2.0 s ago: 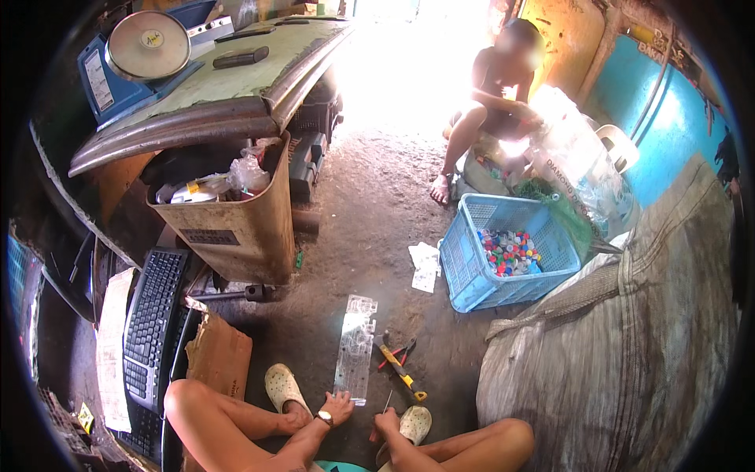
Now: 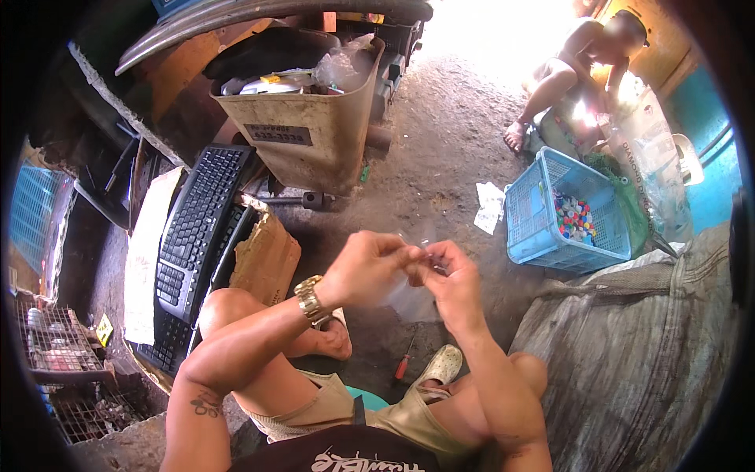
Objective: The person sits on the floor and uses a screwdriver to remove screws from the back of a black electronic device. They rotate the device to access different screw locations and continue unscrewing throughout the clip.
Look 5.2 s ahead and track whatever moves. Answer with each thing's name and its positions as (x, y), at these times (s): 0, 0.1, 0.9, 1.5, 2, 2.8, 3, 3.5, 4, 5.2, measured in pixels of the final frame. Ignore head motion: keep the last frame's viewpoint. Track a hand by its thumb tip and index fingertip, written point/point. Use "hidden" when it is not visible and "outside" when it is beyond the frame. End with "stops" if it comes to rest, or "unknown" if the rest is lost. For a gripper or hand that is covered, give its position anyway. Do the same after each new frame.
clear membrane with printed circuits: (410, 283) (411, 280) (324, 199) (445, 264) (393, 298) (478, 249) (504, 261) (426, 310) (358, 190) (394, 291)
plain clear plastic sheet: hidden hidden hidden hidden hidden (375, 246) (373, 256) (470, 263) (480, 209) (457, 180)
left hand: (421, 256)/(410, 256) (411, 250)/(406, 255) (263, 152)/(270, 168) (428, 253)/(419, 243) (373, 247)/(390, 230) (431, 41)/(427, 43) unknown
right hand: (414, 262)/(422, 253) (417, 262)/(425, 252) (591, 254)/(591, 254) (416, 267)/(425, 254) (448, 248)/(447, 230) (417, 266)/(420, 256) (442, 295)/(442, 293) (495, 256)/(492, 258) (484, 202)/(496, 191) (398, 321)/(398, 317)

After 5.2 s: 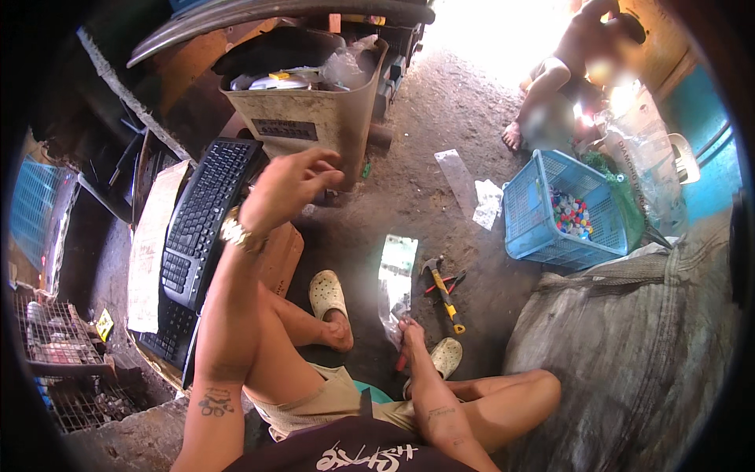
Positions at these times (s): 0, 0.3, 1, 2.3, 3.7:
black keyboard: (205, 218) (205, 218) (205, 218) (174, 222) (370, 301)
clear membrane with printed circuits: (396, 287) (414, 190) (317, 226) stops
left hand: (336, 177)/(333, 158) (311, 172)/(308, 157) (329, 193)/(328, 177) (117, 258)/(138, 201) (348, 323)/(355, 304)
right hand: (398, 319)/(399, 315) (402, 234)/(401, 230) (387, 219)/(396, 222) (446, 252)/(446, 242) (428, 315)/(434, 320)

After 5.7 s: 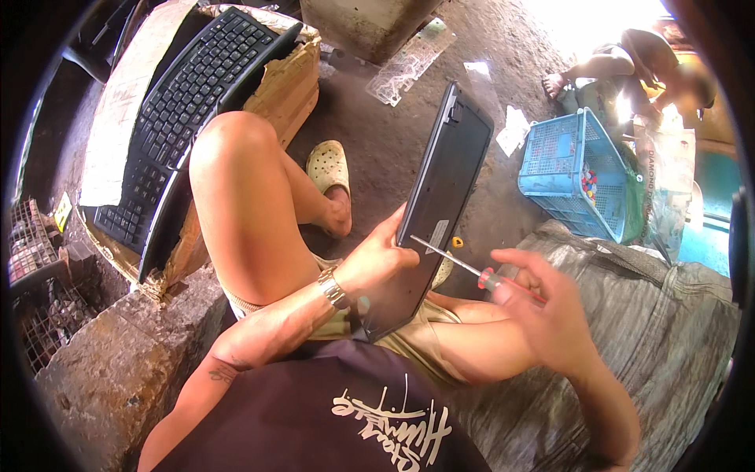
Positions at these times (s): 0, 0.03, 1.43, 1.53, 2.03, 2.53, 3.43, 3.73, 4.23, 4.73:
black keyboard: (432, 212) (431, 213) (418, 197) (417, 200) (412, 203) (409, 204) (412, 203) (395, 198) (419, 165) (408, 165)
red-handled screwdriver: (486, 277) (485, 277) (484, 241) (483, 247) (483, 241) (483, 239) (520, 233) (490, 249) (463, 244) (499, 229)
left hand: (413, 260)/(423, 201) (413, 261)/(423, 201) (414, 243)/(415, 194) (408, 242)/(411, 190) (404, 241)/(406, 192) (403, 240)/(403, 197) (401, 243)/(402, 198) (396, 238)/(396, 192) (391, 226)/(404, 158) (395, 224)/(397, 158)
right hand: (499, 295)/(495, 264) (501, 293)/(497, 264) (510, 269)/(526, 228) (505, 270)/(524, 227) (508, 280)/(519, 224) (505, 281)/(528, 215) (553, 249)/(556, 241) (523, 259)/(522, 252) (493, 256)/(492, 249) (494, 255)/(501, 240)

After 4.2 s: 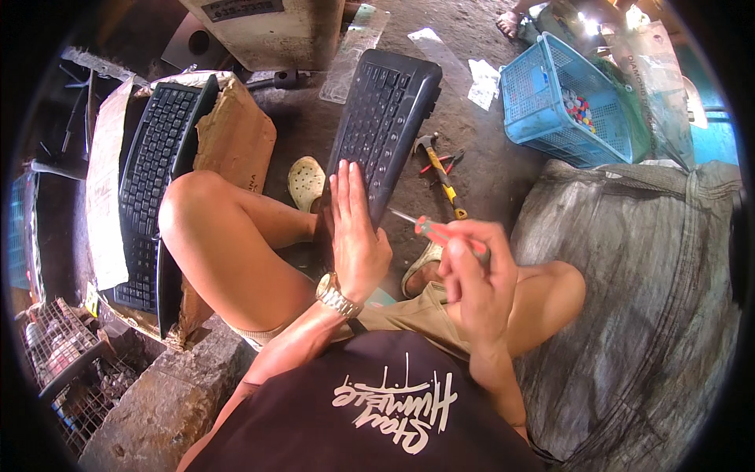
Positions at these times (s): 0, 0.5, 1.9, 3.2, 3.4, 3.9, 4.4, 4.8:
black keyboard: (372, 159) (364, 163) (411, 195) (424, 205) (419, 202) (423, 195) (403, 196) (416, 202)
red-handled screwdriver: (427, 228) (450, 200) (478, 227) (482, 236) (492, 260) (460, 234) (464, 270) (443, 241)
left hand: (368, 227)/(350, 160) (372, 224)/(350, 161) (393, 259)/(396, 198) (407, 267)/(411, 193) (405, 265)/(405, 191) (400, 262)/(401, 200) (392, 237)/(394, 185) (395, 242)/(404, 182)
right hand: (470, 229)/(469, 221) (462, 230)/(466, 211) (503, 258)/(494, 224) (491, 263)/(478, 221) (492, 265)/(471, 236) (497, 281)/(474, 239) (473, 281)/(439, 254) (472, 288)/(453, 244)

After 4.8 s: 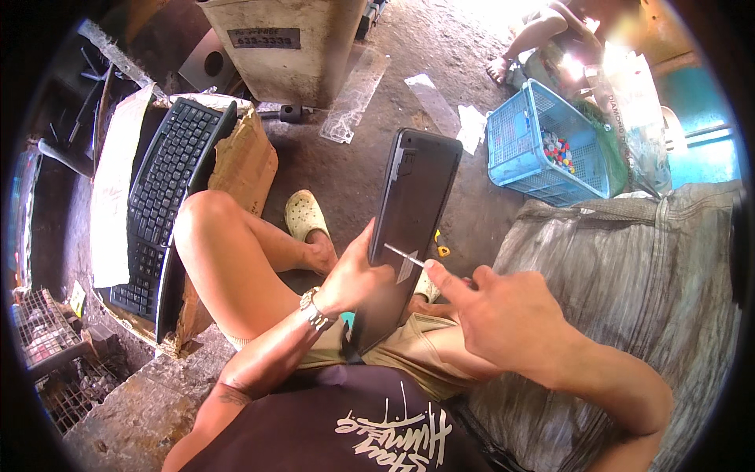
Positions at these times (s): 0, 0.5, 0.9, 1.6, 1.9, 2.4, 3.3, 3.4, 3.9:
black keyboard: (406, 236) (399, 232) (394, 232) (388, 229) (388, 228) (388, 230) (355, 229) (354, 230) (337, 223)
red-handled screwdriver: (429, 268) (430, 268) (428, 260) (438, 271) (443, 271) (439, 237) (501, 339) (504, 344) (517, 369)
left hand: (386, 270)/(396, 218) (390, 266)/(392, 219) (385, 264)/(386, 218) (384, 262)/(384, 210) (380, 259)/(378, 211) (379, 258)/(380, 210) (356, 249)/(350, 208) (354, 247)/(347, 206) (334, 245)/(323, 206)
right hand: (454, 309)/(437, 271) (450, 303)/(435, 262) (440, 284)/(431, 252) (440, 272)/(426, 254) (444, 293)/(433, 251) (479, 269)/(466, 237) unknown

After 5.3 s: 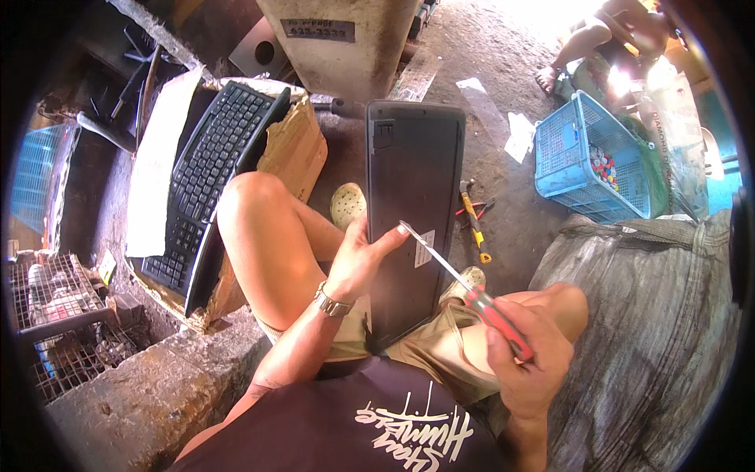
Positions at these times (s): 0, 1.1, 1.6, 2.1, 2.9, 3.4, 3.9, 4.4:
black keyboard: (410, 222) (415, 227) (420, 231) (410, 224) (417, 229) (405, 227) (422, 227) (426, 226)
red-handled screwdriver: (474, 294) (459, 260) (458, 260) (443, 256) (442, 261) (457, 260) (472, 266) (475, 260)
left hand: (406, 230)/(402, 209) (408, 230)/(406, 202) (413, 239)/(411, 209) (400, 241)/(397, 204) (409, 246)/(411, 209) (400, 234)/(393, 198) (417, 242)/(415, 204) (422, 239)/(419, 202)
right hand: (494, 330)/(506, 301) (467, 278)/(463, 241) (466, 287)/(454, 258) (456, 279)/(442, 254) (461, 281)/(438, 256) (471, 261)/(453, 249) (476, 284)/(460, 250) (478, 272)/(465, 237)

